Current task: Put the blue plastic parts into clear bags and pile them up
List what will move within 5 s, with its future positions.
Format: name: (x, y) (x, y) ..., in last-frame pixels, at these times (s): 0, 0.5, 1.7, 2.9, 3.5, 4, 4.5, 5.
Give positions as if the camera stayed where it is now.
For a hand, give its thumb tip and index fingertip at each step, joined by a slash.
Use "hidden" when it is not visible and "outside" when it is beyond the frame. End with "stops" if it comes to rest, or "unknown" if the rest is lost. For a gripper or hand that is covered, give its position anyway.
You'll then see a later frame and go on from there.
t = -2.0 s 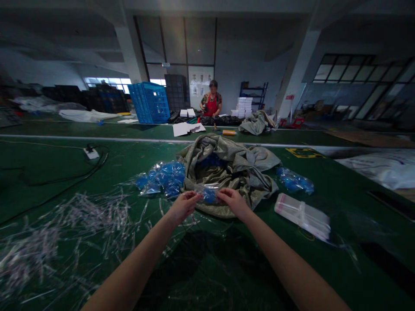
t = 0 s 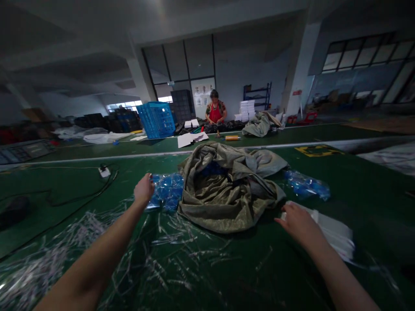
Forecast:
clear self-seal plastic bag: hidden hidden hidden (306, 216) (298, 214) (226, 194) (210, 182) (233, 167)
left hand: (153, 182)/(153, 179) (193, 175)/(195, 175) (217, 164)/(214, 163) (218, 171)/(218, 178) (198, 204)/(200, 203) (209, 192)/(213, 187) (197, 190)/(201, 189) (209, 187)/(211, 188)
right hand: (279, 219)/(283, 214) (301, 224)/(295, 226) (298, 223)/(297, 227) (294, 218)/(296, 224) (291, 205)/(289, 205) (241, 188)/(239, 189) (227, 172)/(225, 173) (246, 165)/(245, 166)

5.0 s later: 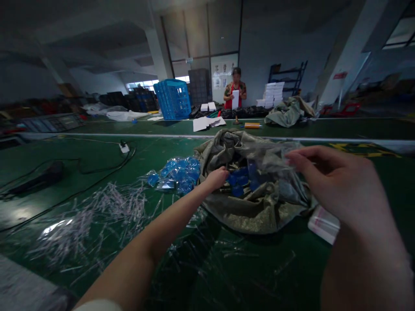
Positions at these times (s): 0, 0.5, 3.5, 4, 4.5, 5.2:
clear self-seal plastic bag: (269, 158) (270, 158) (267, 171) (266, 170) (272, 165) (262, 172)
right hand: (291, 158)/(287, 159) (296, 158)/(291, 159) (290, 157)/(282, 160) (293, 158)/(285, 161) (299, 155)/(290, 158) (286, 158)/(279, 163)

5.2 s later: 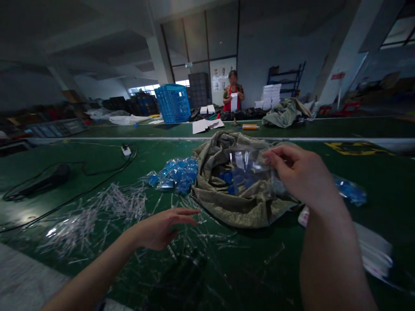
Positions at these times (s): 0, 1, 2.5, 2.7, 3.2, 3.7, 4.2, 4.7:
clear self-seal plastic bag: (248, 166) (223, 181) (227, 181) (226, 182) (225, 182) (223, 170) (217, 164) (203, 162)
left hand: (180, 230)/(192, 232) (213, 170)/(218, 170) (227, 176)/(230, 175) (226, 175)/(229, 176) (225, 172)/(225, 173) (220, 171)/(218, 181) (211, 171)/(209, 183) (201, 166)/(199, 174)
right hand: (268, 153)/(264, 158) (233, 171)/(231, 174) (226, 171)/(224, 176) (227, 171)/(227, 179) (229, 175)/(229, 183) (231, 170)/(233, 176) (231, 172)/(233, 179) (230, 168)/(231, 174)

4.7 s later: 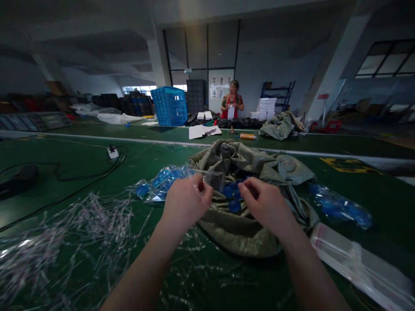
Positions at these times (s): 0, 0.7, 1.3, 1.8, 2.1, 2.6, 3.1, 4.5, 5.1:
clear self-seal plastic bag: (209, 181) (201, 191) (203, 186) (206, 177) (207, 173) (212, 168) (208, 182) (215, 189) (214, 175)
round blue plastic part: hidden (225, 188) (214, 192) (220, 192) (222, 187) (224, 179) (219, 184) (217, 188) (213, 172)
left hand: (206, 186)/(203, 195) (199, 182)/(198, 187) (205, 179)/(203, 187) (213, 185)/(212, 188) (216, 184)/(215, 189) (226, 189)/(224, 193) (194, 166)/(195, 166) (220, 187)/(220, 185) (212, 171)/(212, 167)
right hand: (241, 190)/(240, 196) (230, 191)/(227, 177) (215, 197)/(216, 187) (218, 197)/(219, 187) (221, 194)/(223, 190) (227, 192)/(226, 177) (224, 189)/(223, 175) (223, 193)/(224, 179) (231, 182)/(229, 181)

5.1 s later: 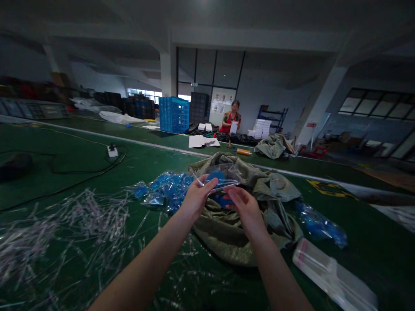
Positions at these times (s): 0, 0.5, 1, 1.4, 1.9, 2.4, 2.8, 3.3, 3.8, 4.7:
clear self-seal plastic bag: (217, 182) (225, 187) (225, 197) (224, 198) (217, 188) (221, 195) (224, 199) (223, 207) (222, 209) (220, 200)
round blue plastic part: (217, 180) (224, 184) (224, 201) (222, 204) (215, 197) (219, 203) (223, 207) (223, 212) (221, 214) (220, 207)
left hand: (218, 179)/(216, 176) (225, 187)/(222, 177) (221, 185)/(222, 185) (219, 181)/(219, 186) (207, 173)/(207, 177) (218, 181)/(217, 184) (217, 182)/(216, 189) (225, 196)/(226, 193) (223, 196)/(222, 199) (191, 172)/(191, 174)
right hand: (232, 190)/(229, 189) (240, 188)/(238, 189) (236, 191)/(235, 193) (237, 192)/(236, 193) (229, 197)/(229, 200) (236, 187)/(235, 185) (237, 189)/(235, 187) (227, 196)/(224, 194) (226, 199)/(220, 197) (231, 193)/(228, 191)

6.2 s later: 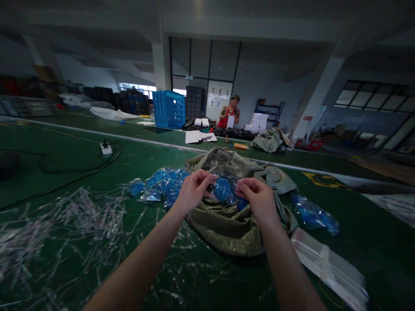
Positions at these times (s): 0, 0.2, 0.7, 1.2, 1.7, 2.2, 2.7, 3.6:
clear self-seal plastic bag: (224, 188) (224, 188) (225, 187) (224, 189) (224, 190) (234, 185) (234, 186) (235, 189)
round blue plastic part: (222, 189) (222, 189) (223, 190) (223, 190) (223, 190) (233, 185) (232, 185) (234, 189)
left hand: (215, 175)/(215, 179) (216, 176)/(215, 179) (215, 178)/(214, 177) (213, 177)/(216, 177) (211, 172)/(210, 185) (221, 184)/(218, 192) (223, 187)/(220, 195) (225, 189)/(226, 197)
right hand: (238, 182)/(240, 181) (239, 183)/(239, 180) (240, 184)/(241, 182) (238, 186)/(239, 184) (238, 185)/(238, 185) (249, 180)/(250, 176) (250, 180)/(250, 178) (251, 183)/(251, 179)

